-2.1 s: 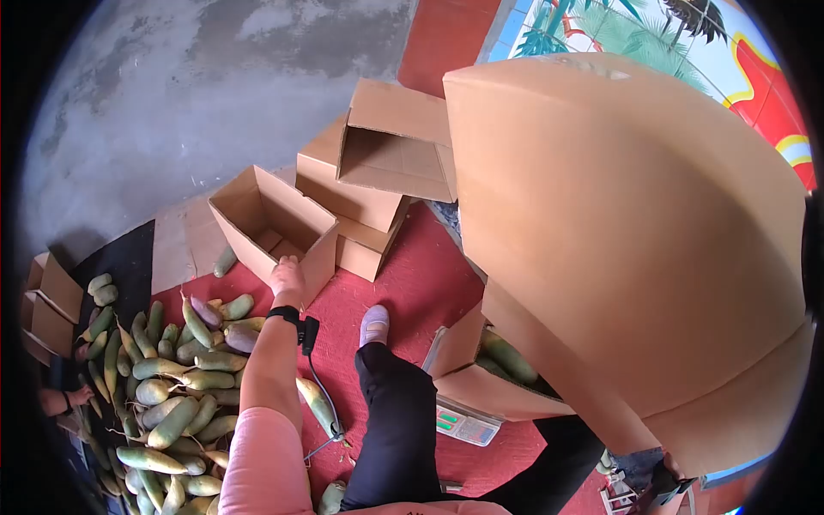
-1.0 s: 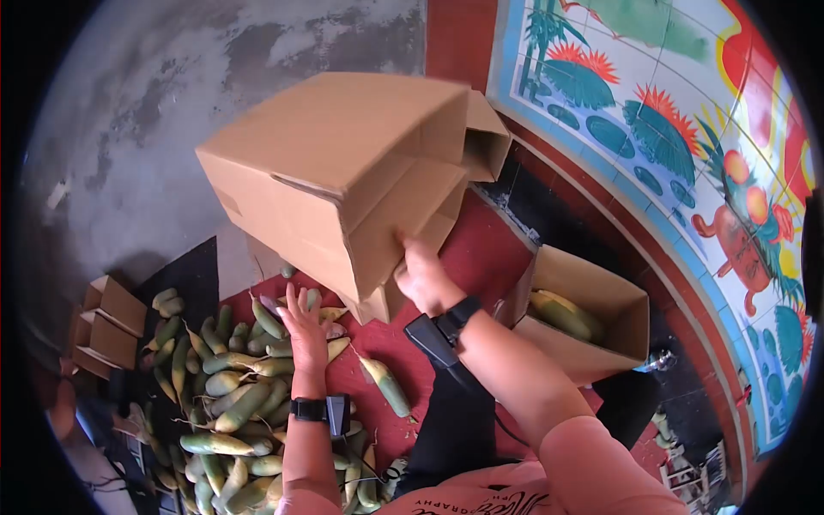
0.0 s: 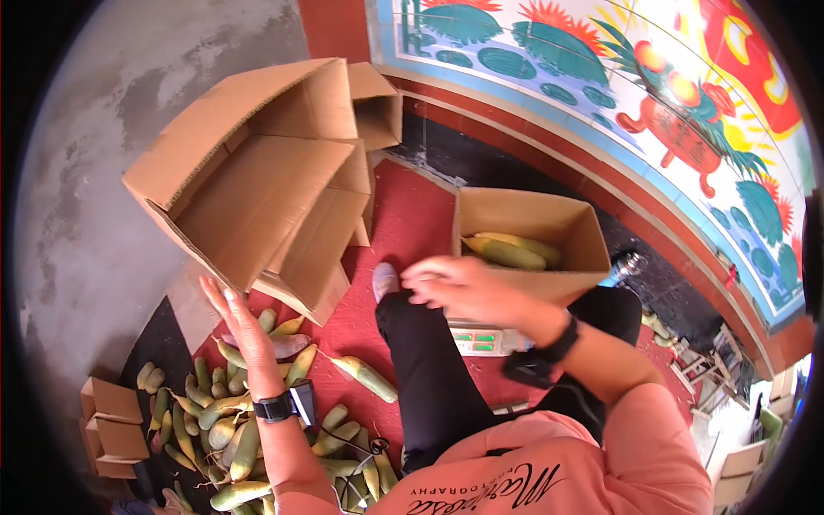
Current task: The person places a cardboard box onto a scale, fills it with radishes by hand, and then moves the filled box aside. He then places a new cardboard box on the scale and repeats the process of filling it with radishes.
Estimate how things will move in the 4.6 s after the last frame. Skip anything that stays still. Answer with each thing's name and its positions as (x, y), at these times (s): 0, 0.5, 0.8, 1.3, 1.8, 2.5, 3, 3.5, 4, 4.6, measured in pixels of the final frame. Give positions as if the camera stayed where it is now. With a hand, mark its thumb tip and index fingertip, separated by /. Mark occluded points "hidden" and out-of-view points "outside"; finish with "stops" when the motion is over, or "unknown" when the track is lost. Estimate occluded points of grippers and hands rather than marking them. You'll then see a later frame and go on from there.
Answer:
large cardboard box with open flaps: (238, 167) (259, 147) (259, 147) (259, 147) (259, 147) (259, 147) (259, 147) (265, 150) (230, 165) (241, 86)
cardboard box of radishes: (530, 245) (530, 245) (530, 245) (534, 246) (556, 249) (656, 422) (663, 488) (696, 459) stops
left hand: (225, 292)/(203, 280) (311, 272)/(261, 258) (291, 274)/(248, 268) (460, 236)/(442, 235) (485, 239)/(471, 241) (659, 354)/(652, 352) (553, 212)/(543, 205) (267, 193)/(199, 175) (168, 235)/(162, 245) (85, 239)/(85, 253)
right hand: (421, 284)/(408, 277) (673, 253)/(663, 253) (641, 262)/(634, 263) (590, 247)/(596, 253) (616, 262)/(614, 267) (659, 477)/(656, 484) outside (701, 334)/(704, 326) (680, 307)/(681, 302) (661, 298)/(661, 292)

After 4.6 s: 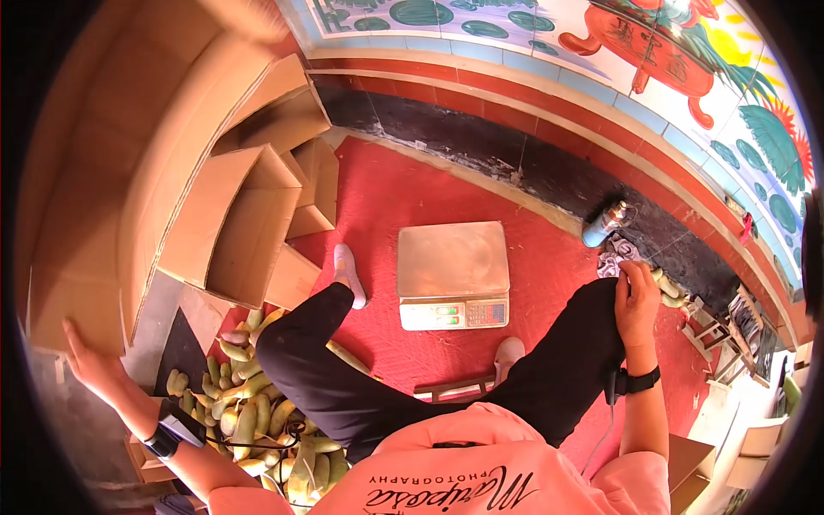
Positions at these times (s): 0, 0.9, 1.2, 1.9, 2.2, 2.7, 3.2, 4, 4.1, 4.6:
large cardboard box with open flaps: (129, 167) (472, 212) (460, 226) (448, 226) (446, 224) stops
green and yellow radish with thin root: hidden hidden hidden hidden hidden hidden hidden (260, 408) (250, 394) (390, 199)
left hand: (68, 317)/(73, 320) (350, 209)/(357, 204) (350, 221)/(355, 216) (348, 230)/(343, 222) (346, 231)/(342, 226) (246, 315)/(252, 317) (312, 434)/(303, 429) (271, 415)/(252, 405) (242, 385)/(220, 375) (357, 171)/(353, 172)
right hand: (626, 274)/(625, 266) (633, 279)/(632, 272) (630, 275)/(629, 270) (620, 270)/(620, 264) (615, 268)/(613, 263) (616, 269)/(614, 263) (614, 269)/(611, 262) (584, 259)/(583, 256) (578, 257)/(578, 254) (589, 261)/(591, 257)

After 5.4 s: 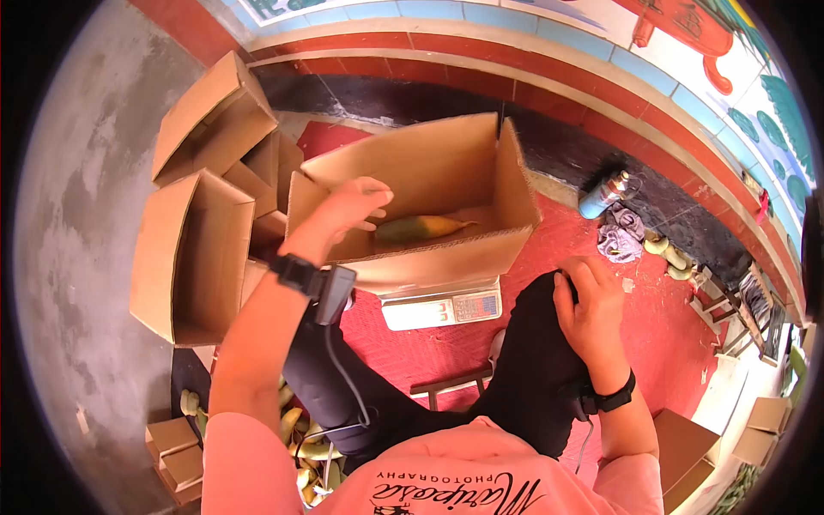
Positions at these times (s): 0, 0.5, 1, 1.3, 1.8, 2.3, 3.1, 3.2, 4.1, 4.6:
pale green radish: hidden hidden hidden hidden hidden hidden (210, 377) (207, 352) (429, 285) hidden
left hand: (387, 197)/(384, 192) (251, 376)/(254, 377) (326, 453)/(314, 444) (306, 457)/(297, 443) (316, 465)/(297, 446) (322, 465)/(305, 448) (242, 412)/(222, 397) (234, 390)/(209, 369) (246, 276)/(247, 261) (333, 456)/(324, 447)
right hand: (562, 277)/(567, 271) (576, 280)/(574, 274) (590, 281)/(589, 273) (592, 279)/(592, 273) (574, 288)/(574, 284) (590, 293)/(592, 289) (569, 288)/(573, 285) (571, 287)/(576, 285) (579, 284)/(582, 279) (596, 279)/(594, 271)

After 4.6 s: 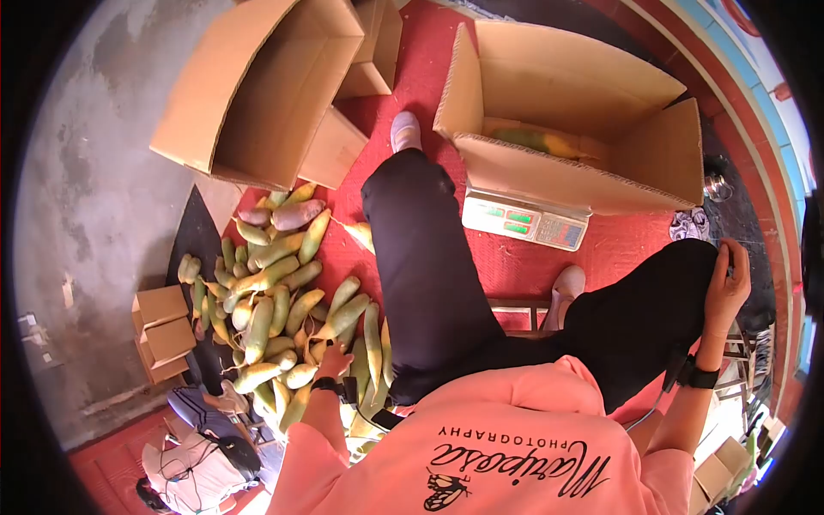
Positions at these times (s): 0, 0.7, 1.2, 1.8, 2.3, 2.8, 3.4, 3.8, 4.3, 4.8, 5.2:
thick green radish with yellow tip: hidden hidden (266, 301) (598, 114) (585, 170) hidden hidden hidden hidden hidden hidden
long slender green and yellow radish: (373, 341) (373, 341) (373, 341) (373, 341) (373, 341) (373, 341) (376, 336) (328, 322) (465, 110) (353, 113) (298, 187)
left hand: (351, 355)/(341, 342) (357, 374)/(344, 357) (269, 319)/(240, 296) (580, 83)/(550, 62) (341, 152)/(353, 144) (391, 392)/(379, 384) (385, 376)/(387, 381) (303, 343)/(311, 339) (335, 155)/(388, 146) (234, 150)/(278, 148) (208, 247)/(244, 232)
right hand: (726, 247)/(725, 241) (722, 244)/(723, 238) (721, 239)/(723, 236) (727, 245)/(730, 242) (727, 244)/(727, 240) (728, 252)/(728, 245) (724, 246)/(724, 240) (727, 249)/(726, 245) (732, 256)/(734, 254) (730, 259)/(729, 253) (658, 300)/(649, 288)

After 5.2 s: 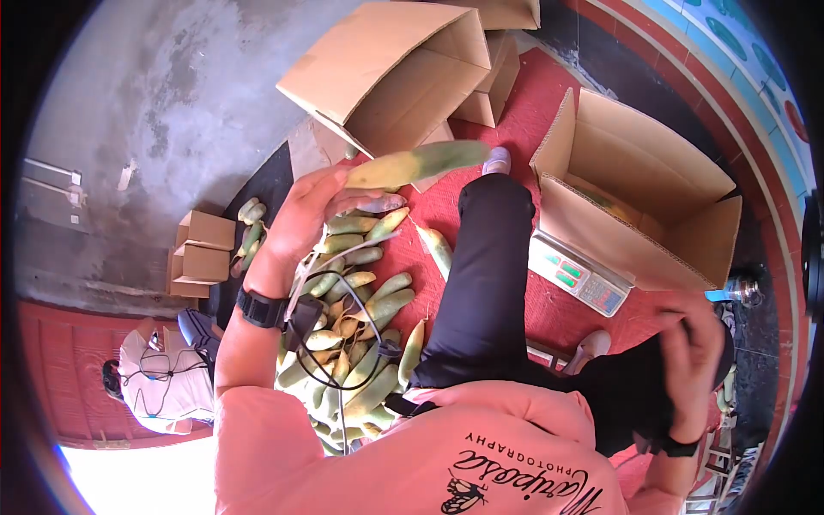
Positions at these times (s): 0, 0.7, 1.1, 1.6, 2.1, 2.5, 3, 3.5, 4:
long slender green and yellow radish: (415, 165) (520, 185) (521, 184) (489, 192) (534, 110) (631, 190) (600, 201) hidden hidden
left hand: (342, 169)/(371, 174) (440, 182)/(471, 182) (442, 185)/(469, 186) (382, 192)/(419, 184) (425, 99)/(464, 110) (612, 149)/(605, 170) (365, 199)/(376, 203) (339, 370)/(334, 362) (328, 373)/(325, 368)
right hand: (666, 323)/(661, 311) (377, 431)/(328, 396) (391, 424)/(342, 387) (418, 396)/(390, 362) (668, 336)/(670, 321) (734, 348)/(737, 339) (734, 348)/(734, 339) (733, 342)/(733, 334) (730, 339)/(730, 331)

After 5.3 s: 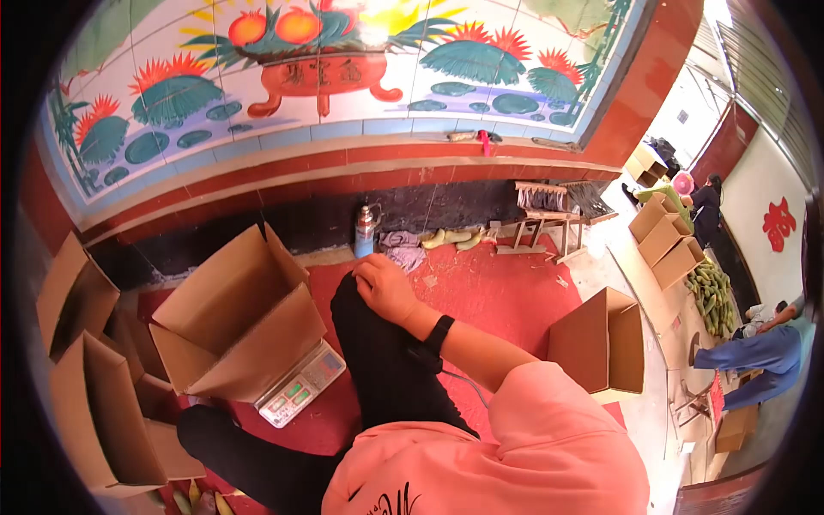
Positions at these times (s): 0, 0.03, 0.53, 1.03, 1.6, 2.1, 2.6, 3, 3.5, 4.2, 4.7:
curved green and yellow radish: hidden hidden hidden (133, 412) (229, 324) (253, 319) (253, 319) (253, 319) hidden hidden hidden

